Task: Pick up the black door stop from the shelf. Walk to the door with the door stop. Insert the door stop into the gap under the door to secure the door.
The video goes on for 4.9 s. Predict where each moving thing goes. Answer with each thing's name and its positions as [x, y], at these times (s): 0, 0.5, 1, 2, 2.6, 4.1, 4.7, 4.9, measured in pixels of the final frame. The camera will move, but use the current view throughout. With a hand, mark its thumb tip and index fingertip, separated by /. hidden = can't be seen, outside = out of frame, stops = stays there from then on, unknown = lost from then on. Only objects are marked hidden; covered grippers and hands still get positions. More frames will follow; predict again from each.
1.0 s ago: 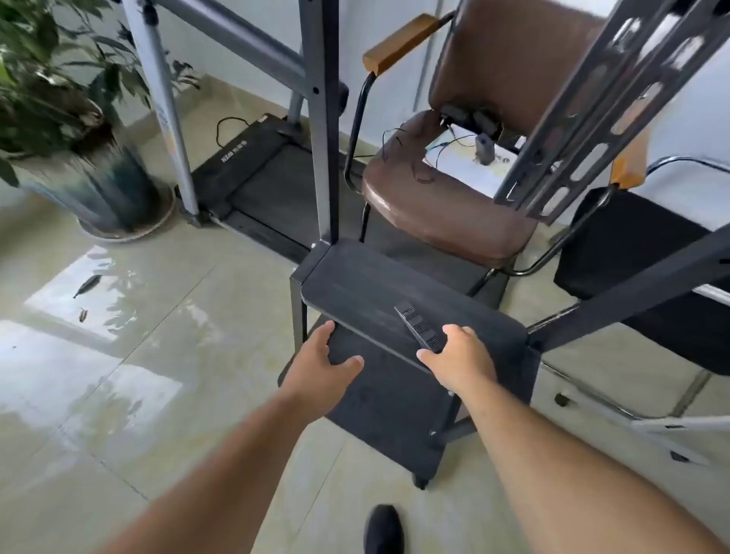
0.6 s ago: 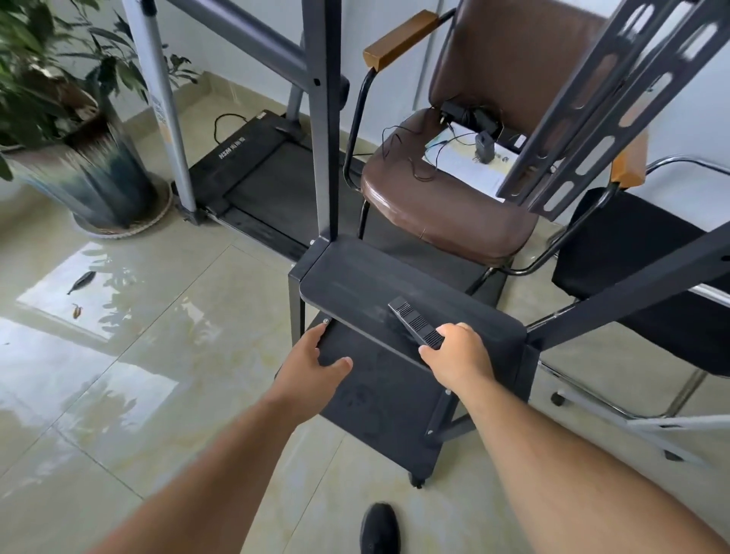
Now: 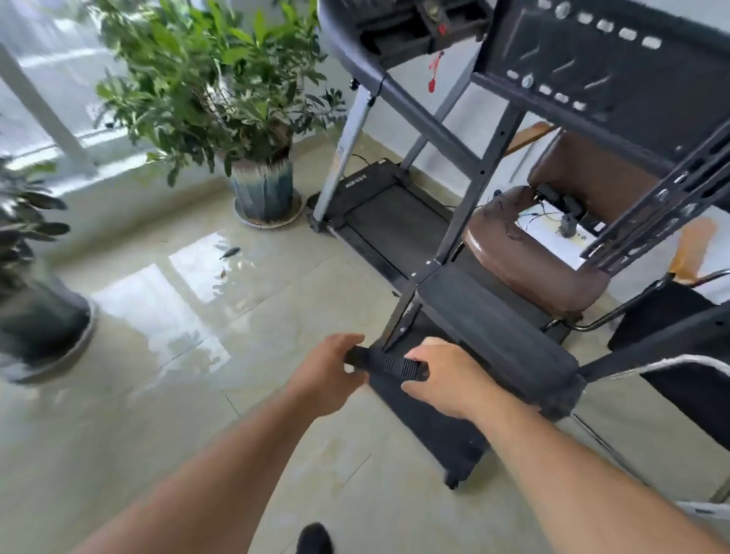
black ribbed door stop: [387, 364] [184, 504] outside outside outside outside outside outside
left hand: [365, 372]/[362, 337] [156, 537]/[154, 498] outside outside outside outside outside outside
right hand: [406, 381]/[411, 378] [224, 509]/[227, 476] outside outside outside outside outside outside

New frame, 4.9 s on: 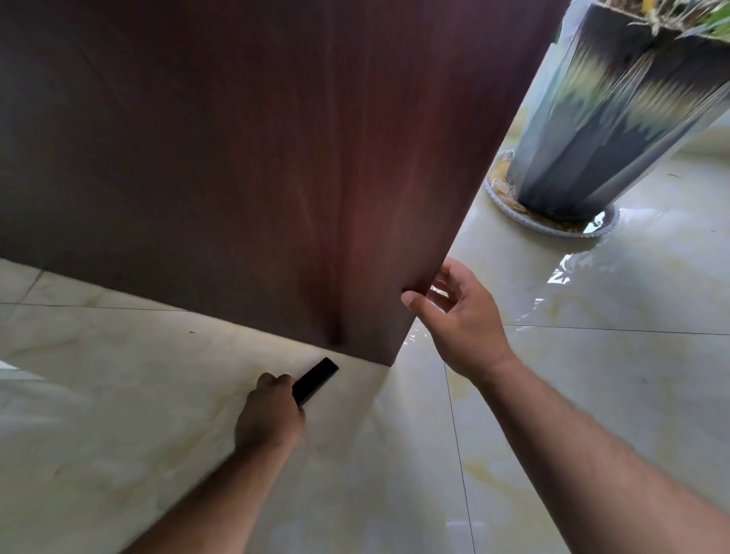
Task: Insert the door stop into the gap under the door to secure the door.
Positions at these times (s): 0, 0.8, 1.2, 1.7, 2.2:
black ribbed door stop: [313, 383] [317, 365] [316, 366] [323, 369] [323, 368]
left hand: [298, 403]/[292, 389] [310, 380]/[304, 368] [310, 379]/[297, 368] [324, 390]/[310, 378] [330, 389]/[310, 380]

